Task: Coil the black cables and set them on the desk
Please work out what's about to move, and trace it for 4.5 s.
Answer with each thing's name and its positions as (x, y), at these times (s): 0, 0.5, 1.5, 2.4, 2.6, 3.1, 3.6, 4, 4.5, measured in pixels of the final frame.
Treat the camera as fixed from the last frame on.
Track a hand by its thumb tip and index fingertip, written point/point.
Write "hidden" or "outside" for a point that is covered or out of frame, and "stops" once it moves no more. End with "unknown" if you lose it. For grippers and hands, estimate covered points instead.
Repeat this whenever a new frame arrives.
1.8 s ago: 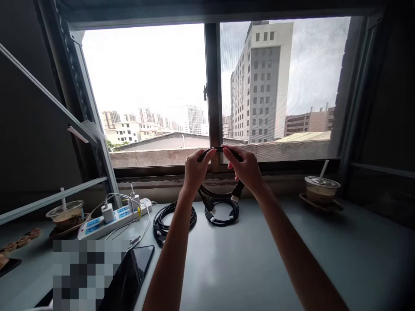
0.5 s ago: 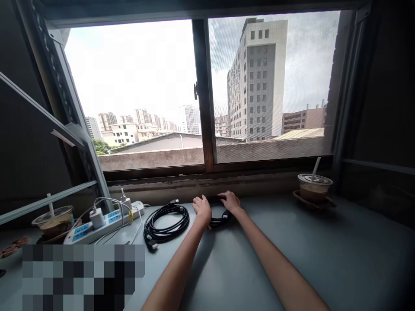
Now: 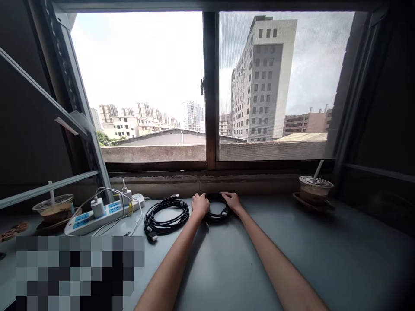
right hand: (220, 192)/(220, 193) (221, 192)/(221, 194) (227, 190)/(225, 192) (238, 188)/(235, 188) stops

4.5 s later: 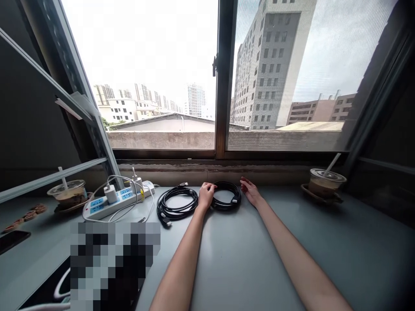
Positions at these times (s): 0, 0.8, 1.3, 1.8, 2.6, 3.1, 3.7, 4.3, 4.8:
black HDMI cable: (178, 202) (178, 202) (178, 202) (178, 202) (178, 202) (174, 202) (182, 186) (192, 147) (203, 138)
left hand: (212, 186)/(217, 188) (200, 173)/(205, 176) (186, 186)/(184, 190) (221, 182)/(218, 187) (185, 189)/(182, 195) (201, 202)/(194, 203) (181, 167)/(181, 173) (181, 123)/(189, 127) (193, 118)/(196, 123)
right hand: (243, 179)/(241, 179) (243, 179)/(240, 179) (243, 179)/(241, 179) (245, 179)/(243, 180) (246, 178)/(244, 178) (245, 178)/(242, 179) (244, 178)/(241, 179) (217, 158)/(212, 169) (224, 142)/(208, 152)

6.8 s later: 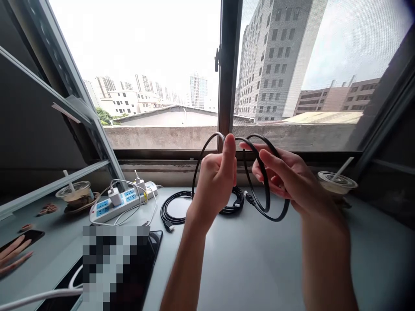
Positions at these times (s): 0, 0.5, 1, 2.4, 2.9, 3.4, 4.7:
black HDMI cable: (243, 173) (242, 178) (251, 171) (262, 170) (238, 153) (260, 163) (235, 165)
left hand: (232, 140)/(226, 187) (297, 182)/(261, 208) (273, 162)/(256, 190) (224, 151)/(223, 171) (210, 144)/(200, 167) (239, 168)/(241, 191) (218, 144)/(217, 156)
right hand: (257, 153)/(241, 149) (248, 160)/(244, 153) (266, 149)/(258, 141) unknown

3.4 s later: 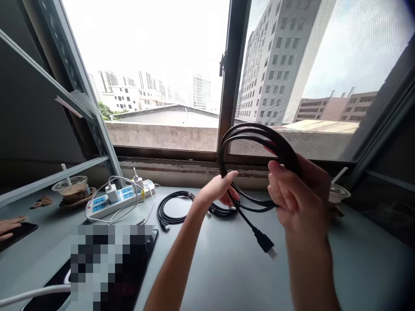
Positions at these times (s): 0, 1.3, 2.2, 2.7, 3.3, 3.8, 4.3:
black HDMI cable: (258, 168) (234, 169) (244, 171) (246, 176) (245, 178) (237, 179) (245, 187)
left hand: (238, 171)/(238, 194) (220, 148)/(218, 160) (216, 147)/(219, 166) (228, 163)/(241, 172) (224, 149)/(235, 178) (229, 151)/(207, 173) (239, 157)/(232, 176)
right hand: (270, 162)/(272, 167) (256, 152)/(252, 135) (261, 151)/(265, 145) (267, 150)/(267, 146) (256, 154)/(254, 147) (263, 150)/(245, 146) (245, 164)/(246, 158)

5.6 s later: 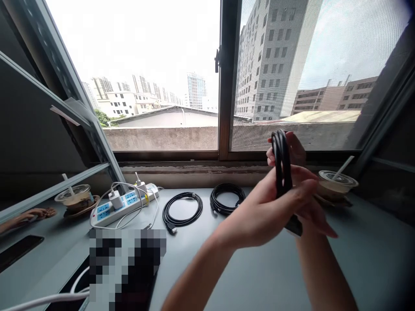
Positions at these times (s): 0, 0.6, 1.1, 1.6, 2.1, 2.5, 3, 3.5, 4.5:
black HDMI cable: (283, 177) (239, 176) (234, 189) (235, 197) (231, 195) (232, 196) (230, 195) (231, 196) (229, 199)
left hand: (318, 180)/(320, 186) (217, 169)/(218, 164) unknown
right hand: (285, 135)/(267, 140) (243, 163)/(242, 154) (241, 182)/(238, 175) (240, 187)/(241, 184) (238, 187)/(237, 182) (237, 188)/(237, 183) (241, 191)/(241, 186) (242, 197)/(244, 198) (249, 172)/(250, 167)

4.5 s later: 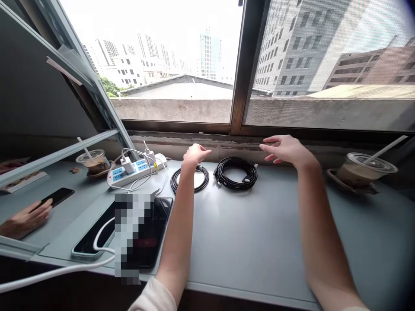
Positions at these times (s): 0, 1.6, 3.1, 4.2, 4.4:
black HDMI cable: (190, 179) hidden (240, 135) (281, 149) (271, 149)
right hand: (262, 146)/(264, 141) (251, 140)/(250, 135) (269, 109)/(252, 111) (273, 114)/(272, 109) (264, 118)/(265, 111)

